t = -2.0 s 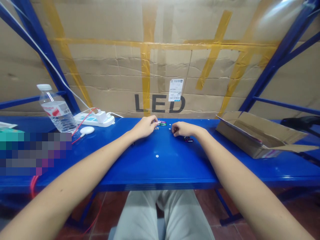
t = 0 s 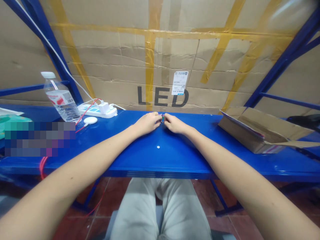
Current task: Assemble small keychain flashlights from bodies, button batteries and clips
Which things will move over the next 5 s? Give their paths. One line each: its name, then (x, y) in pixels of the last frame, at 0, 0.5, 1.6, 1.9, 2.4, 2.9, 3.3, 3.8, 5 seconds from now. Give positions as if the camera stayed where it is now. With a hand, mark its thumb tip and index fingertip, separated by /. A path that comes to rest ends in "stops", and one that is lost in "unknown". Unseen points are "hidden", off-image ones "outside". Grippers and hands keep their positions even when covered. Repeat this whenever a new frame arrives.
left hand: (159, 122)/(161, 122) (156, 118)/(158, 117) (148, 97)/(159, 103) (148, 97)/(159, 103) (142, 96)/(158, 104) stops

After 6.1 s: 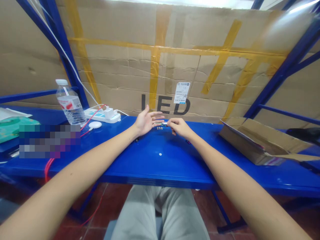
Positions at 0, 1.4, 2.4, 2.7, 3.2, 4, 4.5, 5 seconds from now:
black flashlight body: (136, 139) (136, 139) (136, 139) (136, 139) (136, 139) (138, 135) (150, 137) (164, 140)
left hand: (148, 104)/(163, 113) (157, 123)/(156, 123) (152, 120)/(157, 121) (152, 120)/(159, 120) (151, 120)/(159, 118) (136, 129)/(137, 131) (142, 130)/(142, 131) (155, 132)/(157, 134)
right hand: (167, 124)/(168, 127) (174, 126)/(173, 126) (170, 121)/(167, 122) (172, 121)/(166, 122) (173, 123)/(166, 120) (140, 150)/(135, 142) (147, 144)/(147, 143) (173, 134)/(166, 138)

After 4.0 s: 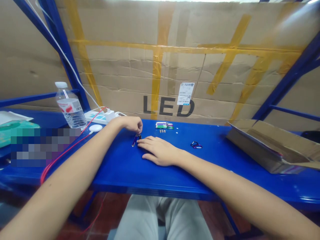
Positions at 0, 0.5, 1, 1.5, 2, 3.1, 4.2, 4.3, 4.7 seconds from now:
black flashlight body: (139, 138) (152, 141) (167, 144) (168, 145) (168, 145) (178, 136) (174, 136) stops
purple flashlight body: (134, 141) (134, 141) (134, 141) (134, 142) (153, 146) stops
left hand: (138, 133)/(139, 135) (144, 134)/(144, 135) (158, 136)/(159, 138) (142, 139)/(137, 139) (155, 141)/(153, 141) (161, 131)/(163, 132) (158, 131)/(165, 132) stops
right hand: (142, 157)/(136, 147) (149, 149)/(149, 148) (177, 139)/(169, 143) (183, 133)/(180, 135) (182, 133)/(180, 135) (175, 134)/(176, 136) (173, 135)/(172, 131) stops

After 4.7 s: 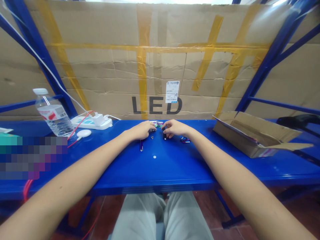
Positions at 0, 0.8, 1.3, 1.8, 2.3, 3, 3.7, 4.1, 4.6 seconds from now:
black flashlight body: (165, 135) (165, 135) (162, 131) (161, 131) (162, 131) (163, 131) (164, 128) (163, 125) (162, 124)
left hand: (147, 131)/(157, 132) (148, 133)/(156, 135) (150, 132)/(151, 135) (148, 133)/(149, 134) (158, 129)/(162, 130) (157, 130)/(160, 132) (154, 129)/(163, 126) (157, 128)/(164, 123) (156, 130)/(165, 122)
right hand: (163, 134)/(161, 130) (164, 134)/(160, 131) (164, 134)/(161, 130) (162, 136)/(160, 133) (161, 136)/(160, 134) (163, 137)/(161, 134) (162, 133)/(162, 131) (163, 126)/(165, 125) (160, 126)/(160, 126)

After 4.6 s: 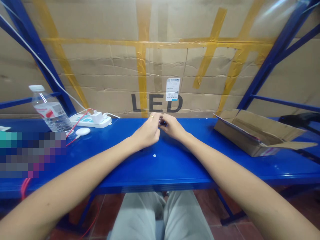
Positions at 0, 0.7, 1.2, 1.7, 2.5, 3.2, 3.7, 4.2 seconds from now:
black flashlight body: (162, 122) (163, 122) (162, 123) (163, 126) (161, 130) stops
left hand: (156, 128)/(165, 120) (155, 125)/(163, 123) (151, 123)/(158, 122) (146, 130)/(154, 130) (149, 132)/(151, 133) (155, 127)/(157, 128) (161, 130)/(161, 132) (153, 127)/(160, 128)
right hand: (160, 125)/(160, 124) (159, 123)/(164, 123) (160, 125)/(162, 125) (162, 130)/(162, 128) (161, 134)/(157, 133) stops

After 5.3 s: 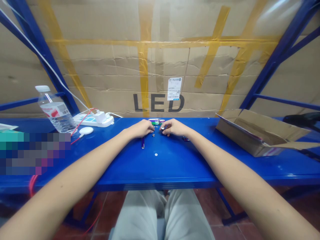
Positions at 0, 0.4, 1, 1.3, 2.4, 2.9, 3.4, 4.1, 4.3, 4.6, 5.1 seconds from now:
black flashlight body: (163, 129) (162, 127) (161, 127) (158, 124) (157, 121) (156, 121) (155, 121) (157, 123) stops
small silver flashlight end cap: (154, 135) (154, 135) (154, 135) (154, 135) (160, 121) stops
left hand: (152, 131)/(153, 134) (159, 124)/(160, 126) (160, 128)/(162, 125) (158, 120)/(157, 120) (159, 123)/(159, 121) (158, 121)/(158, 124) (159, 122)/(161, 122) (160, 126)/(158, 127) stops
right hand: (163, 134)/(161, 131) (163, 133)/(161, 131) (161, 133)/(161, 131) (158, 130)/(158, 125) (160, 121)/(161, 121) (162, 123)/(163, 128) (161, 123)/(165, 128) stops

